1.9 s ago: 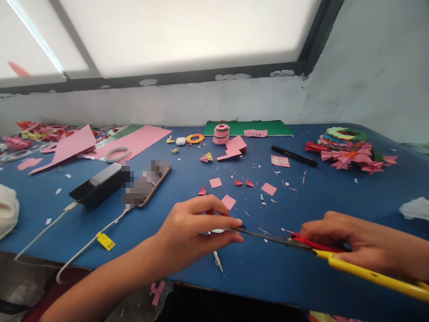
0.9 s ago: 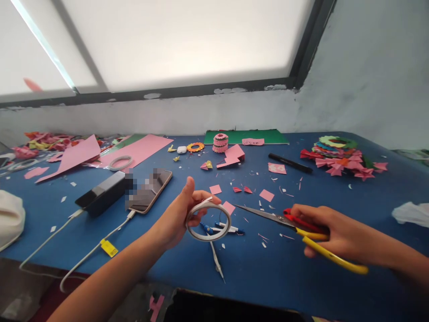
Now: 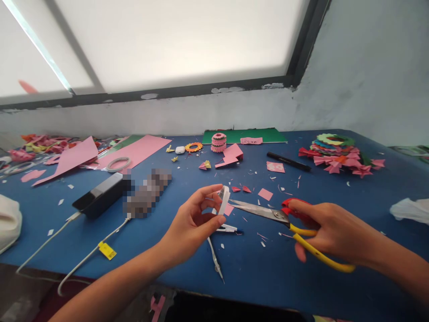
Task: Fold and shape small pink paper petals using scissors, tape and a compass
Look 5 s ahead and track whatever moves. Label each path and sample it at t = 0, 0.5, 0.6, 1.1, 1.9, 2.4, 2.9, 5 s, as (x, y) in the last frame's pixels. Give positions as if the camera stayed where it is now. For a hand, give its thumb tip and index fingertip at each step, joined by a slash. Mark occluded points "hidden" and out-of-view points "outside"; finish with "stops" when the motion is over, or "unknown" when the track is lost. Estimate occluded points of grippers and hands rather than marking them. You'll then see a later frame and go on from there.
red and yellow scissors: (285, 219) (283, 220) (283, 221) (280, 218) (283, 216) (276, 210) (281, 191) (285, 191)
white tape roll: (223, 202) (225, 203) (225, 203) (224, 205) (176, 195) (178, 197) (179, 200) (145, 167)
small snippet of white tape: hidden hidden hidden hidden (228, 201) (213, 192) (223, 206) (230, 226)
left hand: (226, 218)/(225, 188) (228, 221)/(227, 190) (229, 221)/(227, 191) (232, 223)/(223, 195) (207, 194)/(212, 196) (215, 193)/(217, 195) (224, 209)/(228, 206) (170, 154)/(168, 148)
right hand: (291, 244)/(294, 229) (288, 244)/(294, 231) (287, 245)/(293, 230) (277, 240)/(285, 224) (283, 231)/(292, 215) (277, 221)/(287, 207) (280, 199)/(279, 194) (235, 231)/(232, 226)

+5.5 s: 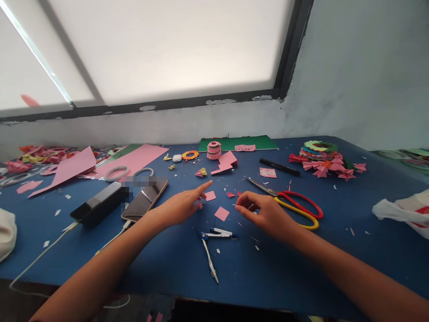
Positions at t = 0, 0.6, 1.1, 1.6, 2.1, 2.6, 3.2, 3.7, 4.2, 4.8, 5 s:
folded pink paper petal: (199, 206) (194, 213) (221, 214) (226, 219) (223, 214) (222, 214) (224, 215) (224, 217) (223, 215) (225, 216) (227, 220)
small snippet of white tape: (235, 206) (231, 211) (225, 215) (232, 215) (232, 219) (231, 219) (231, 219) hidden hidden hidden hidden
left hand: (200, 206)/(212, 183) (193, 210)/(206, 192) (226, 221)/(229, 205) (230, 221)/(229, 205) (226, 216)/(226, 200) (226, 216)/(225, 200) (228, 217)/(226, 201) (229, 219)/(227, 205) (227, 216)/(225, 202) (230, 219)/(226, 206) (232, 224)/(230, 210)
right hand: (236, 206)/(238, 209) (232, 214)/(233, 217) (226, 220)/(230, 210) (235, 218)/(239, 213) (235, 219)/(236, 224) (236, 218)/(236, 223) (235, 221)/(235, 226) (234, 222)/(230, 222) (234, 227)/(227, 214) (238, 220)/(230, 204) (237, 219)/(230, 209)

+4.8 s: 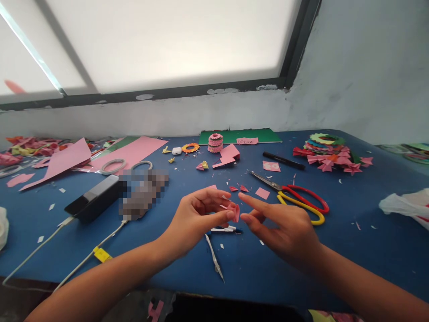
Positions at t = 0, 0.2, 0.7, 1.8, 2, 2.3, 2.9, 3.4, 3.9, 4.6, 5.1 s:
folded pink paper petal: (235, 212) (236, 216) (243, 227) (231, 207) (229, 206) (229, 209) (228, 208) (228, 206) (226, 204) (225, 207) (229, 206)
left hand: (238, 214)/(233, 200) (240, 220)/(237, 205) (247, 231)/(246, 209) (235, 210)/(228, 188) (233, 208)/(229, 197) (236, 212)/(229, 201) (235, 216)/(227, 203) (229, 207)/(226, 199) (228, 205)/(224, 198) (230, 211)/(224, 206) (232, 206)/(226, 199)
right hand: (246, 215)/(237, 198) (245, 214)/(237, 204) (250, 212)/(242, 207) (252, 212)/(236, 208) (254, 213)/(234, 208) (254, 211)/(232, 209) (255, 211)/(230, 209) (251, 211)/(228, 207) (251, 219)/(229, 204) (249, 223)/(231, 205) (247, 224)/(235, 205)

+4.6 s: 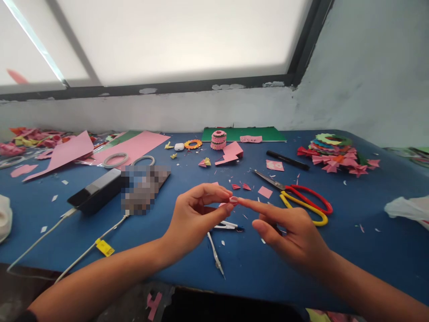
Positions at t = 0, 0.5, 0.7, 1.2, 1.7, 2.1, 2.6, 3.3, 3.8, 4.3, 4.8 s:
red and yellow scissors: (284, 190) (284, 190) (284, 190) (284, 190) (284, 190) (284, 190) (284, 190) (286, 189) (290, 186) (296, 202) (297, 211)
folded pink paper petal: (230, 203) (233, 202) (234, 204) (237, 208) (239, 222) (240, 226) (240, 226) (231, 210) (223, 205) (227, 210) (220, 208)
left hand: (234, 208)/(229, 202) (236, 203)/(231, 196) (236, 201)/(231, 196) (241, 208)/(238, 201) (241, 216)/(246, 212) (240, 224)/(250, 222) (242, 226)/(250, 227) (224, 209)/(234, 214) (222, 205)/(231, 208) (228, 209)/(231, 210) (222, 210)/(231, 211)
right hand: (254, 220)/(235, 202) (252, 221)/(240, 202) (252, 219)/(241, 204) (245, 217)/(241, 211) (244, 227)/(245, 233) (246, 232)/(245, 240) (246, 233)/(244, 239) (291, 197)/(305, 200) (295, 193)/(299, 186) (300, 209)/(301, 193) (300, 216)/(302, 200)

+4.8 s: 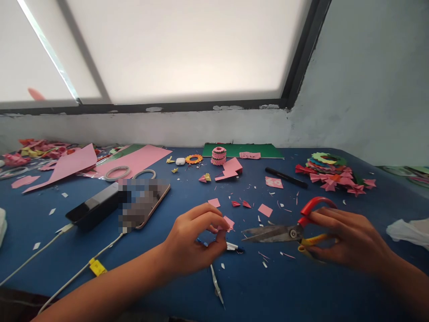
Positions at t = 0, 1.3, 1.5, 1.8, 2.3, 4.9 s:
red and yellow scissors: (298, 233) (293, 236) (293, 237) (294, 238) (294, 229) (282, 228)
folded pink paper petal: (221, 229) (232, 242) (234, 244) (233, 244) (229, 233) (218, 231)
smartphone: (146, 204) (146, 204) (146, 204) (146, 204) (146, 204) (160, 197)
left hand: (223, 231)/(233, 233) (229, 243)/(232, 248) (230, 244)/(233, 249) (231, 246)/(232, 249) (230, 234)/(227, 237) (166, 207)/(158, 179)
right hand: (302, 239)/(304, 222) (304, 236)/(304, 232) (304, 237)/(304, 231) (307, 238)/(305, 236) (310, 232)/(307, 226) (301, 238)/(292, 224)

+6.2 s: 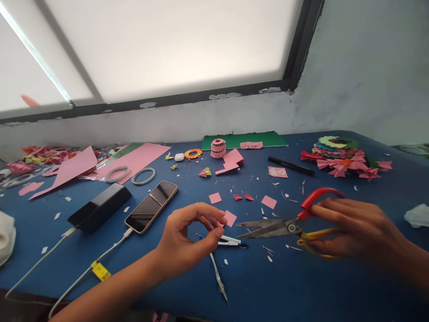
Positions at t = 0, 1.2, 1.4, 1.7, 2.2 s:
red and yellow scissors: (296, 228) (286, 232) (283, 232) (287, 231) (288, 215)
left hand: (222, 230)/(228, 220) (228, 237)/(231, 235) (223, 228)/(231, 234) (218, 222)/(225, 231) (212, 208)/(212, 210)
right hand: (304, 232)/(305, 214) (298, 236)/(298, 220) (297, 238)/(296, 223) (298, 235)/(298, 220) (301, 223)/(302, 206)

